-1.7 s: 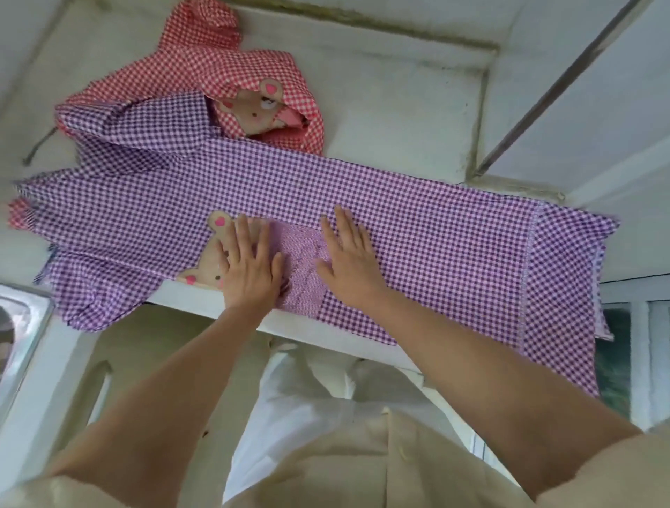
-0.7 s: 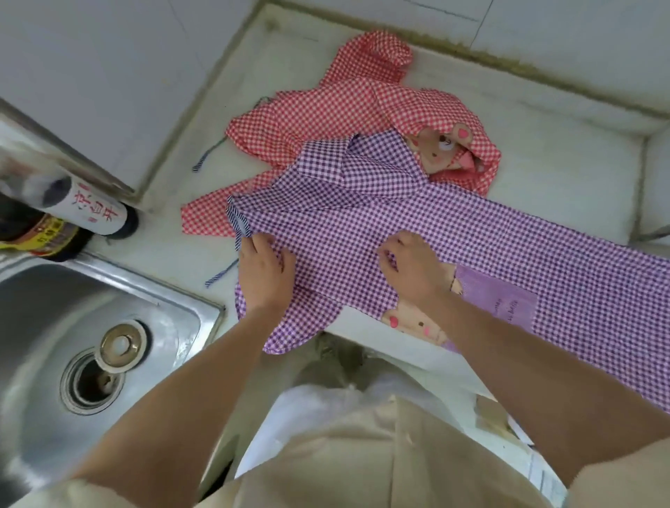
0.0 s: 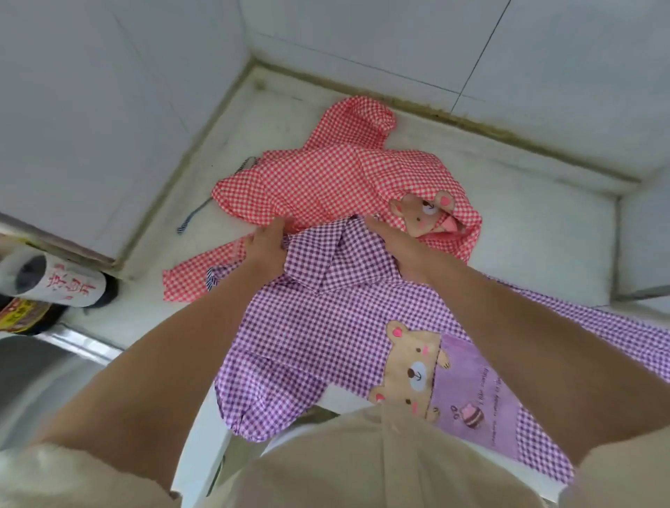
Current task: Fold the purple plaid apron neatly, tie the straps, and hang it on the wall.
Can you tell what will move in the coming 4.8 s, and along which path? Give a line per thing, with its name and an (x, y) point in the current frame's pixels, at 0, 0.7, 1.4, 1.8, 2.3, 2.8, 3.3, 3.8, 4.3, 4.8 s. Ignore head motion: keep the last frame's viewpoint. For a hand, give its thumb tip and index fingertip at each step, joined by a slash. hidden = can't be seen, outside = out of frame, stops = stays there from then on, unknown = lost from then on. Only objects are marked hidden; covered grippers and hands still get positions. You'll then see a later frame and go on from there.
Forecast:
purple plaid apron with bear pocket: (419, 319) (429, 314) (425, 318) (429, 320) (428, 315) (437, 320) (440, 316) (445, 317) (454, 318) (460, 322)
left hand: (300, 246)/(291, 221) (296, 227)/(294, 239) (310, 218)/(310, 244) (308, 262)/(293, 255) (343, 241)/(337, 240) (346, 231)/(344, 224) (355, 203)/(333, 194) (374, 222)/(383, 229) (356, 164)/(346, 144) (361, 230)/(362, 232)
right hand: (359, 210)/(351, 235) (375, 242)/(379, 237) (359, 262)/(366, 259) (361, 273)/(367, 253) (372, 209)/(381, 209) (385, 210)/(385, 219) (393, 217)/(398, 219) (397, 206)/(380, 237) (450, 162)/(463, 153) (404, 269)/(406, 267)

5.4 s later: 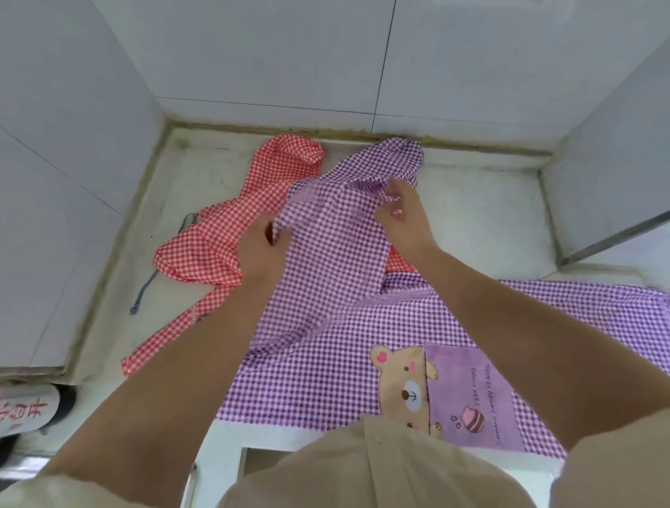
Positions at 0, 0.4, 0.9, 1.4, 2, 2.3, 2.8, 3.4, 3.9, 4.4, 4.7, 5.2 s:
purple plaid apron with bear pocket: (424, 327) (414, 346) (419, 335) (410, 341) (409, 342) (425, 346) (417, 340) (454, 352) (394, 334) (361, 331) (383, 326) (422, 318)
left hand: (287, 226)/(283, 223) (331, 307)/(327, 301) (259, 346)/(236, 320) (207, 330)/(202, 329) (280, 371)/(273, 334) (264, 356)/(239, 326) (379, 382)/(371, 343) (547, 400)/(528, 359) (463, 379)/(451, 341) (471, 348)/(461, 323) (530, 315)/(538, 293) (554, 291)/(558, 271)
right hand: (380, 211)/(388, 181) (363, 303)/(358, 295) (336, 376)/(333, 328) (287, 326)/(284, 314) (297, 346)/(292, 311) (372, 353)/(379, 318) (509, 383)/(512, 349) (627, 396)/(626, 362) (550, 380)/(553, 346) (568, 357)/(566, 334) (638, 336)/(624, 324) (609, 289)/(623, 301)

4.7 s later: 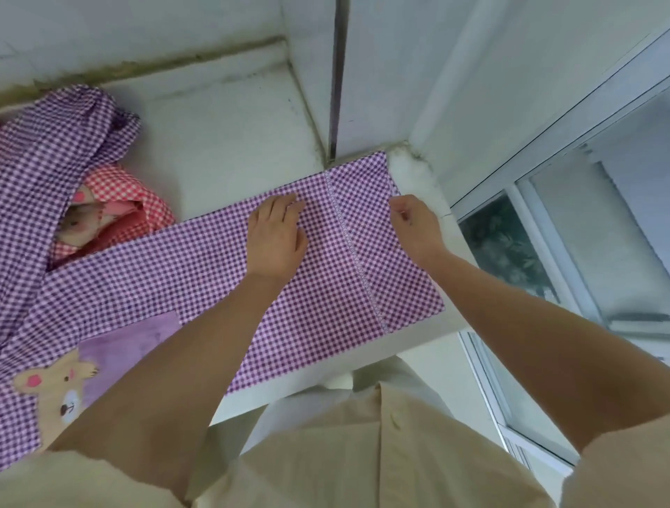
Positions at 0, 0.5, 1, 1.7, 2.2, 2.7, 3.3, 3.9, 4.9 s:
purple plaid apron with bear pocket: (94, 319) (123, 295) (110, 307) (114, 297) (164, 254) (180, 250) (177, 249) (177, 253) (134, 305)
left hand: (295, 232)/(297, 206) (321, 196)/(320, 173) (341, 181)/(342, 182) (348, 152)/(349, 160) (368, 163)/(360, 168) (371, 168)/(368, 156) (371, 151)/(371, 161) (380, 171)/(382, 167) (367, 244)/(352, 215)
right hand: (397, 212)/(389, 204) (367, 174)/(380, 182) (391, 170)/(384, 173) (408, 265)/(396, 261) (405, 248)/(399, 251) (411, 232)/(398, 245) (418, 254)/(409, 253) (409, 241)/(410, 255) (372, 235)/(366, 208)

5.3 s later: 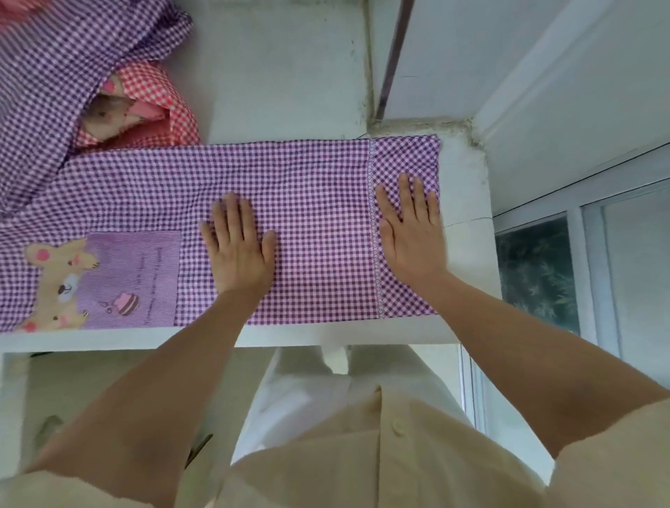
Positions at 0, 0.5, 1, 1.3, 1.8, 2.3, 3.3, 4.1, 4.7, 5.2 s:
purple plaid apron with bear pocket: (99, 215) (112, 226) (86, 231) (90, 226) (87, 233) (120, 231) (91, 233) (105, 224) (126, 221) (102, 214)
left hand: (267, 228)/(239, 201) (317, 244)/(306, 207) (239, 243)/(222, 208) (232, 261)/(231, 226) (176, 264)/(171, 231) (176, 277)/(167, 243) (2, 270)/outside (12, 181)/(20, 175) outside outside
right hand: (384, 219)/(387, 185) (400, 223)/(400, 187) (395, 216)/(402, 180) (347, 231)/(361, 195) (228, 240)/(239, 202) (258, 263)/(260, 228) (35, 142)/(65, 137) (98, 116)/(84, 123) (103, 76)/(163, 71) (124, 64)/(112, 50)

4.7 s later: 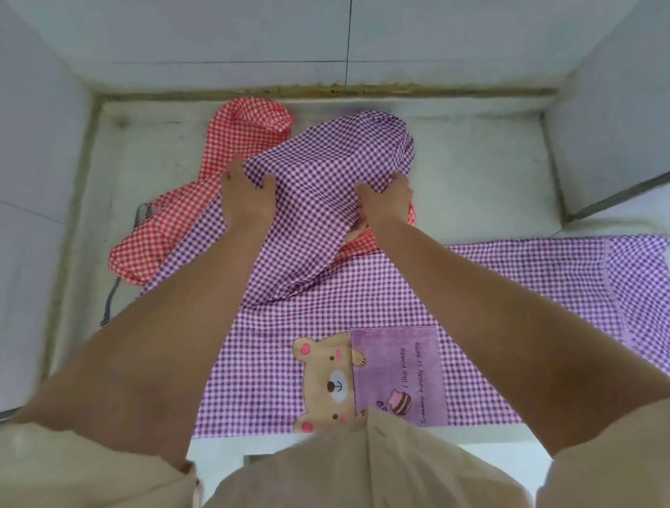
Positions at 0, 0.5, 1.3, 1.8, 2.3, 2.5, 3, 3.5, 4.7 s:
purple plaid apron with bear pocket: (354, 312) (355, 311) (352, 340) (367, 337) (376, 353) (380, 349) (388, 340) (391, 343) (357, 334)
left hand: (267, 172)/(235, 156) (264, 162)/(257, 155) (335, 373)/(301, 325) (374, 387)/(352, 355) (415, 419)/(410, 402) (435, 419)/(430, 394) (367, 399)/(365, 376) (373, 418)/(360, 389) (181, 363)/(181, 359)
right hand: (354, 186)/(391, 178) (393, 182)/(393, 173) (411, 316)/(416, 320) (445, 353)/(440, 338) (399, 369)/(402, 347) (454, 347)/(455, 350) (481, 345)/(481, 339) (518, 377)/(518, 375) (257, 350)/(244, 317)

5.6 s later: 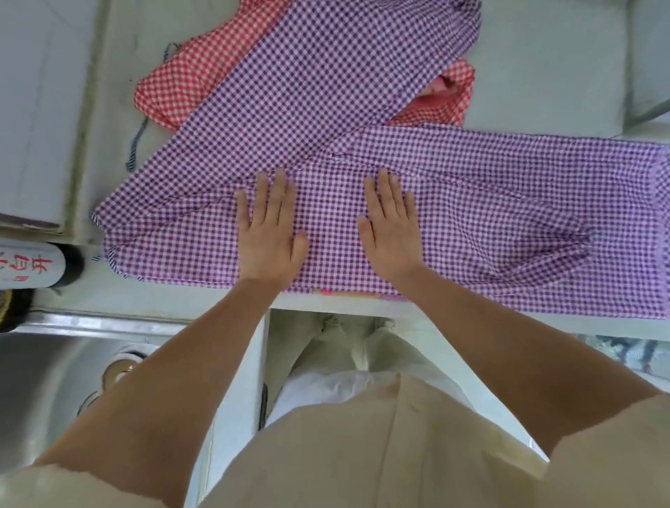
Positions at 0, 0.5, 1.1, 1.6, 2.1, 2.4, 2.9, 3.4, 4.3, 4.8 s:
purple plaid apron with bear pocket: (351, 209) (415, 213) (419, 212) (380, 210) (384, 201) (390, 209) (422, 228) (414, 223) (428, 229) (432, 238)
left hand: (299, 223)/(285, 182) (391, 235)/(374, 196) (390, 234)/(373, 199) (298, 78)/(292, 54) outside/(341, 50) (386, 68)/(389, 109) (410, 281)/(393, 282) (394, 286)/(409, 243) (361, 291)/(365, 286) (366, 299)/(360, 296)
right hand: (365, 214)/(375, 180) (517, 239)/(535, 211) (492, 220)/(504, 192) (425, 70)/(429, 77) (430, 111)/(442, 99) (424, 179)/(419, 178) (462, 178)/(457, 208) (513, 217)/(504, 212) (545, 263)/(538, 270) (480, 295)/(484, 318)

